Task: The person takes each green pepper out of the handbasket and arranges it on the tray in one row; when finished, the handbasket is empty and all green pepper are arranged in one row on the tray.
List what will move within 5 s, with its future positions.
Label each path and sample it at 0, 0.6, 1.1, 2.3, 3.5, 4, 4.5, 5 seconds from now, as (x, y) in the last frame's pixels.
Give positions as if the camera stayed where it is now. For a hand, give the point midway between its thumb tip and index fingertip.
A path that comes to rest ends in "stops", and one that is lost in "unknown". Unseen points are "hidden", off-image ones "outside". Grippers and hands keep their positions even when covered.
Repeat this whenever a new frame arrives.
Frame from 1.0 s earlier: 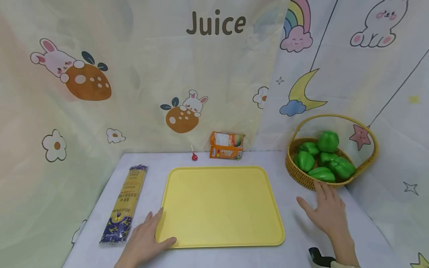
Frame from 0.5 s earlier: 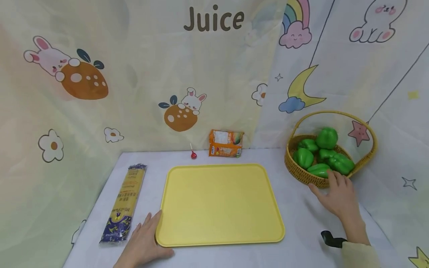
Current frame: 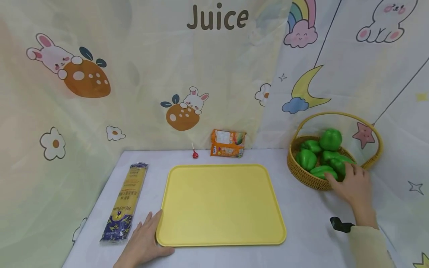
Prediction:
green bell pepper: (343, 163) (343, 163) (340, 163) (317, 162) (274, 171) (258, 180) (238, 189) (226, 191)
right hand: (340, 169) (349, 166) (347, 164) (321, 159) (275, 172) (255, 180) (233, 191) (220, 196)

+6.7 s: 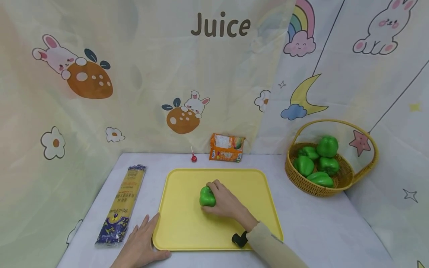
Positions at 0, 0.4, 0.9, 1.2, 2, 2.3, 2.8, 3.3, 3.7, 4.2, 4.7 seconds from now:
green bell pepper: (208, 197) (192, 199) (171, 200) (167, 200) stops
right hand: (205, 199) (189, 200) (169, 202) (165, 201) (164, 199) (163, 200) (162, 200) (163, 199) (169, 199) (189, 195) (223, 183)

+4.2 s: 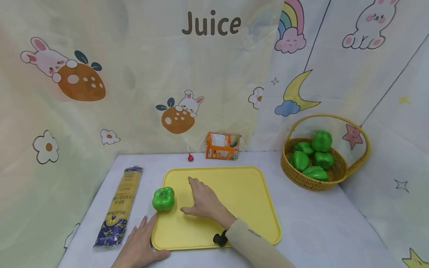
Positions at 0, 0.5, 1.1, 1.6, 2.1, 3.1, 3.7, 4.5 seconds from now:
right hand: (186, 194) (219, 181) (259, 164) (288, 152) (304, 148) (301, 150) (299, 153) (303, 149)

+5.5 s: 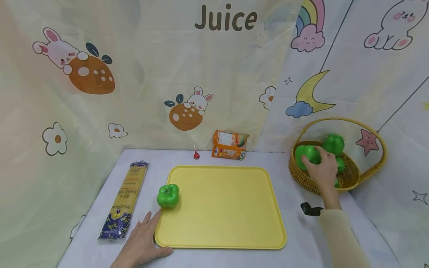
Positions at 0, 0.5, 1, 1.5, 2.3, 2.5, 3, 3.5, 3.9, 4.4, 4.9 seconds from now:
green bell pepper: (307, 157) (294, 163) (278, 167) (266, 172) (248, 183) (244, 185) (232, 190) (218, 193) (212, 194) (202, 197) (197, 197)
right hand: (313, 151) (299, 159) (284, 167) (272, 172) (251, 186) (247, 189) (234, 193) (220, 197) (214, 199) (205, 200) (199, 200)

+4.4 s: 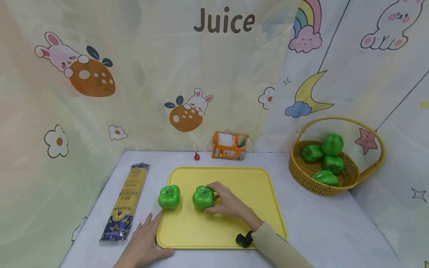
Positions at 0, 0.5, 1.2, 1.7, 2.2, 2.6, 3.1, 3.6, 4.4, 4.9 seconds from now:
green bell pepper: (203, 197) (198, 197) (191, 197) stops
right hand: (206, 201) (200, 200) (193, 200) (193, 200) (198, 200) (214, 196) (247, 181) (280, 171) (328, 161) (335, 166)

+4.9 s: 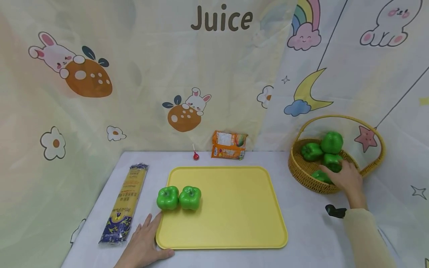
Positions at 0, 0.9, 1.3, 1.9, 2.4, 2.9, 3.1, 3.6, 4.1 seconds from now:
green bell pepper: (322, 176) (323, 175) (322, 174) (322, 171) (322, 167) (320, 163) (318, 162) (309, 165) (286, 175)
right hand: (335, 164) (330, 168) (327, 167) (321, 166) (325, 159) (323, 157) (321, 158) (309, 161) (283, 173)

